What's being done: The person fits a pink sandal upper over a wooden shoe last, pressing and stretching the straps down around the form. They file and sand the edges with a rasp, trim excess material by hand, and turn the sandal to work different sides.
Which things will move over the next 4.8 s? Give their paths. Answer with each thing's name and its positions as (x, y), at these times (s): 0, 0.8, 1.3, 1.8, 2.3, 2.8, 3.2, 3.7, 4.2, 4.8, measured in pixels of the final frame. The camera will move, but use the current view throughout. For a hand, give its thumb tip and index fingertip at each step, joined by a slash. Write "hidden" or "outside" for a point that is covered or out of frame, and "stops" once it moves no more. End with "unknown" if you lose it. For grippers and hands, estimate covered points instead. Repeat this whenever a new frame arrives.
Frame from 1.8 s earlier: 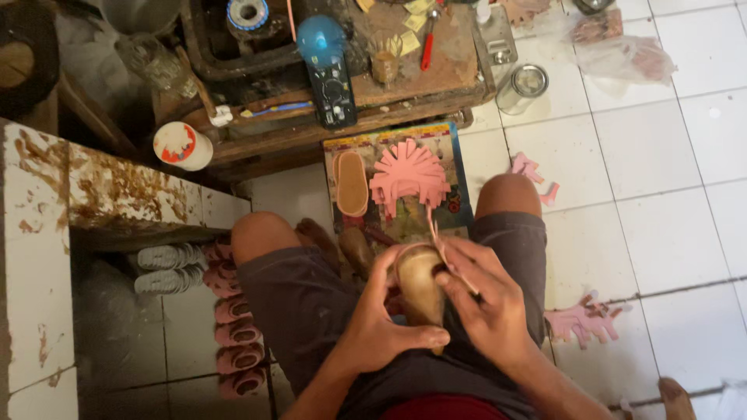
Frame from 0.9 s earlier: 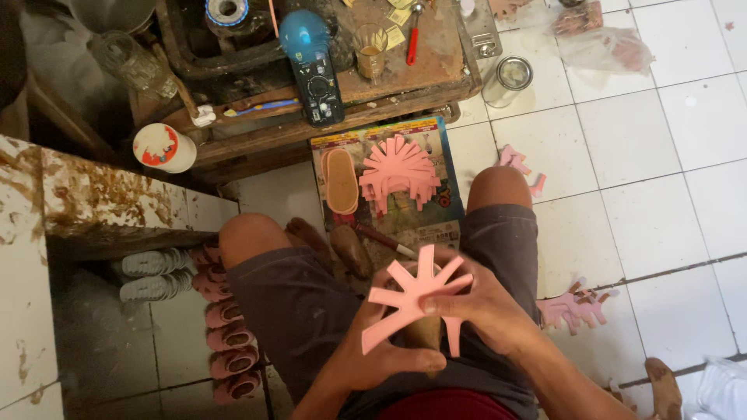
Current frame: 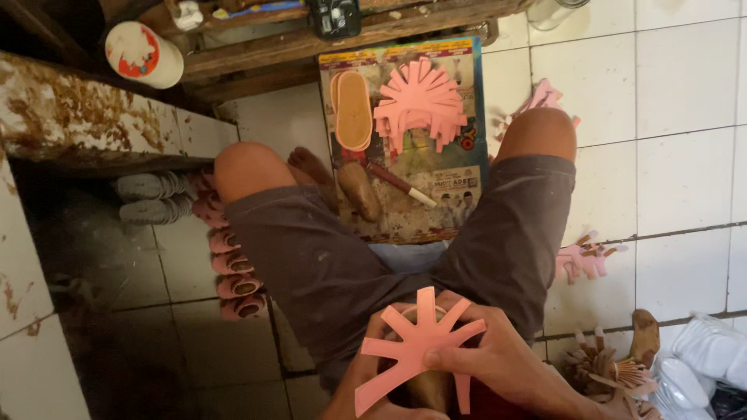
wooden shoe last: (430, 376) (428, 381) (427, 384) (428, 386) (426, 388) (426, 395) (415, 405) (402, 407) (398, 408) (391, 413)
pink fan-shaped sandal upper: (423, 343) (424, 343) (420, 345) (422, 346) (420, 351) (418, 357) (402, 373) (391, 375) (383, 371) (373, 377)
left hand: (448, 359)/(443, 295) (419, 359)/(414, 328) (415, 362)/(412, 329) (415, 365)/(412, 325) (412, 369)/(410, 329) (415, 377)/(411, 340) (393, 385)/(386, 343) (379, 384)/(370, 334) (371, 387)/(367, 334) (359, 395)/(359, 347)
right hand: (432, 357)/(421, 330) (437, 365)/(415, 335) (430, 362)/(413, 328) (432, 364)/(419, 333) (430, 368)/(418, 340) (433, 378)/(414, 325) (441, 379)/(429, 359) (451, 388)/(453, 389) (438, 370)/(433, 376) (429, 368)/(416, 376)

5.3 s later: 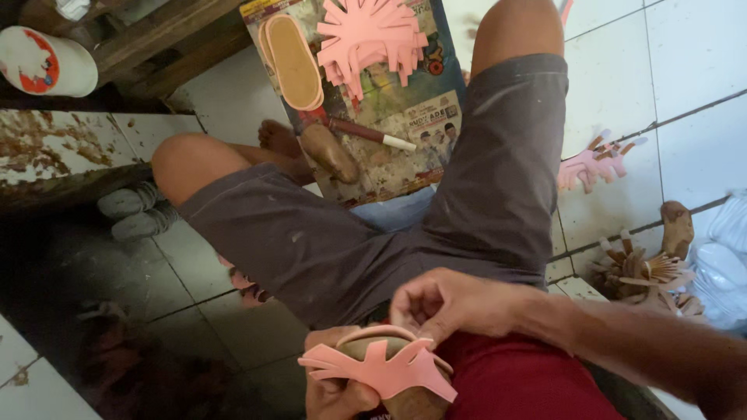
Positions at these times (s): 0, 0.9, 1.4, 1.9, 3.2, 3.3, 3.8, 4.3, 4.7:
wooden shoe last: (405, 394) (440, 363) (490, 337) (401, 312) (480, 354) (480, 360) (478, 380) (438, 358) (437, 367)
pink fan-shaped sandal upper: (381, 371) (437, 324) (489, 297) (387, 273) (493, 320) (495, 332) (463, 327) (433, 321) (430, 340)
left hand: (377, 362)/(372, 316) (421, 347)/(423, 295) (429, 308)/(439, 310) (367, 288)/(384, 269) (443, 315)/(452, 316) (448, 324)/(457, 316) (467, 384)/(491, 349) (426, 332)/(410, 289) (427, 332)/(419, 302)
right hand: (425, 351)/(398, 331) (459, 337)/(433, 307) (515, 290)/(502, 232) (395, 284)/(375, 252) (530, 322)/(491, 293) (537, 339)/(496, 304) (537, 405)/(515, 400) (441, 343)/(414, 244) (421, 305)/(423, 293)

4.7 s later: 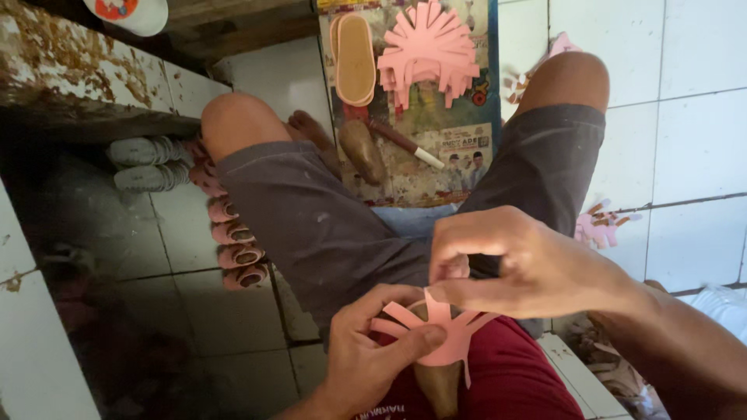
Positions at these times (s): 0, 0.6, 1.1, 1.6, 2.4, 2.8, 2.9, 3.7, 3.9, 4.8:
wooden shoe last: (438, 369) (443, 376) (439, 380) (442, 377) (441, 383) (425, 375) (421, 376) (428, 389) (431, 392) (433, 381)
pink fan-shaped sandal upper: (441, 337) (450, 346) (445, 349) (448, 348) (450, 363) (418, 347) (414, 348) (429, 371) (432, 376) (433, 358)
left hand: (436, 331)/(430, 303) (443, 348)/(425, 297) (438, 352)/(428, 314) (442, 358)/(433, 322) (444, 361)/(437, 327) (401, 343)/(401, 313) (393, 345)/(394, 314) (409, 383)/(414, 333) (412, 375)/(412, 337) (428, 362)/(425, 323)
right hand: (445, 298)/(447, 287) (445, 295)/(451, 306) (458, 313)/(456, 287) (458, 326)/(453, 300) (470, 350)/(455, 335) (470, 323)/(437, 298) (448, 327)/(435, 310) (455, 330)/(391, 272) (450, 338)/(358, 290) (448, 319)/(446, 327)

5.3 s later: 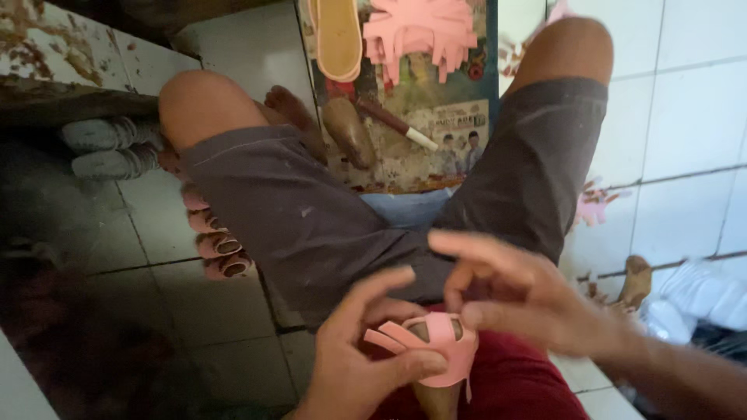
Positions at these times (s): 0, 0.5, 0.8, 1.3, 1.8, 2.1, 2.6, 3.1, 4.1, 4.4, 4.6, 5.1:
wooden shoe last: (438, 383) (459, 380) (462, 396) (454, 388) (462, 403) (450, 386) (430, 334) (414, 199) hidden hidden hidden (460, 121)
pink fan-shaped sandal upper: (444, 352) (466, 345) (470, 371) (455, 354) (472, 388) (457, 357) (428, 303) (423, 181) hidden hidden hidden (473, 99)
pink heel and ankle strap piece: hidden hidden hidden hidden hidden hidden hidden hidden (617, 188) (577, 190) (577, 188) (653, 179)
left hand: (445, 362)/(418, 290) (430, 327)/(439, 332) (452, 346)/(485, 282) (429, 361)/(430, 343) (449, 377)/(465, 322) (444, 347)/(454, 307) (404, 316)/(407, 255) (427, 200)/(418, 150) (420, 156)/(429, 98) (417, 156)/(426, 98) (418, 159)/(425, 99) (480, 166)/(484, 146)
right hand: (465, 331)/(432, 245) (503, 346)/(476, 299) (523, 376)/(486, 322) (480, 359)/(456, 312) (490, 407)/(471, 322) (480, 378)/(465, 265) (438, 314)/(431, 237) (540, 184)/(535, 164) (587, 168)/(628, 164) (584, 165)/(589, 177) (572, 173)/(575, 178) (740, 197)/(719, 176)

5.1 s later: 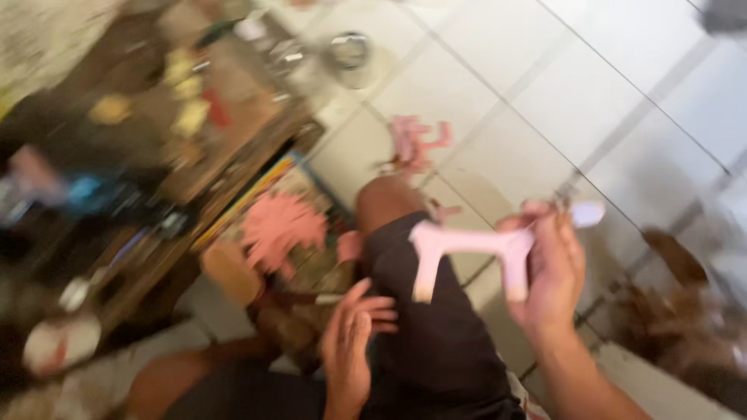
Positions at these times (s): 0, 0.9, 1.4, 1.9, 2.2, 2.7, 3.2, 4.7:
wooden shoe last: (343, 268) (343, 268) (343, 268) (343, 268) (343, 268) (356, 261) (306, 292) (320, 351)
pink fan-shaped sandal upper: (349, 246) (349, 246) (349, 246) (349, 246) (349, 246) (357, 243) (275, 289) (287, 351)
pink heel and ankle strap piece: (479, 243) (332, 404) (312, 396) (319, 392) (336, 365) (413, 290) (333, 305) (336, 352)
left hand: (355, 313)/(363, 286) (295, 408)/(292, 374) (315, 407)/(305, 372) (320, 401)/(310, 368) (355, 387)/(329, 357) (365, 255)/(333, 225) (280, 295)/(289, 280) (327, 362)/(294, 327)
right hand: (545, 219)/(520, 212) (377, 404)/(346, 377) (349, 400)/(312, 328) (351, 390)/(318, 333) (364, 375)/(352, 359) (431, 309)/(432, 296) (355, 331)/(349, 314) (344, 374)/(327, 343)

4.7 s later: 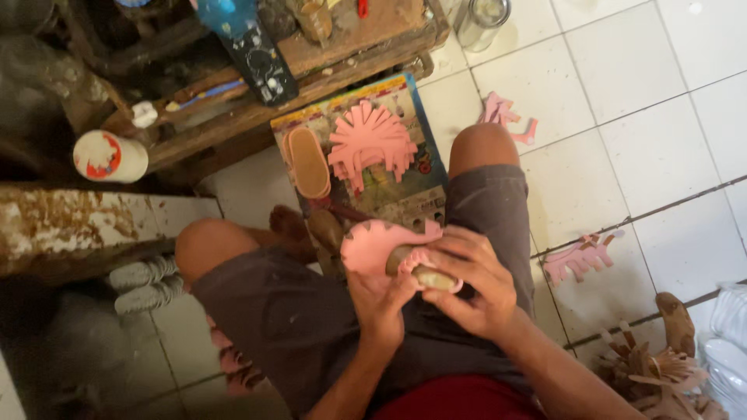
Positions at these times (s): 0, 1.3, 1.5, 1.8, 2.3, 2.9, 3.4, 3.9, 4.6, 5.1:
wooden shoe last: (403, 261) (392, 276) (390, 274) (390, 275) (390, 266) (409, 219) (368, 228) (292, 278) (295, 279) (315, 286)
pink fan-shaped sandal upper: (370, 249) (356, 271) (355, 268) (355, 269) (357, 263) (394, 193) (383, 214) (306, 283) (309, 283) (320, 272)
pink heel and ankle strap piece: (423, 267) (407, 281) (406, 276) (405, 274) (406, 269) (423, 231) (356, 262) (297, 297) (299, 299) (308, 310)
left hand: (408, 273)/(376, 231) (395, 292)/(371, 255) (391, 280)/(372, 252) (389, 280)/(371, 251) (397, 282)/(366, 246) (410, 248)/(396, 239) (353, 267)/(336, 259) (299, 286)/(289, 280) (301, 285)/(291, 282) (320, 319)/(294, 294)
right hand: (423, 290)/(431, 252) (423, 305)/(417, 265) (419, 301)/(412, 260) (419, 300)/(411, 259) (425, 285)/(422, 246) (448, 235)/(432, 220) (390, 265)/(392, 235) (297, 276)/(291, 268) (295, 278)/(298, 269) (317, 307)/(298, 252)

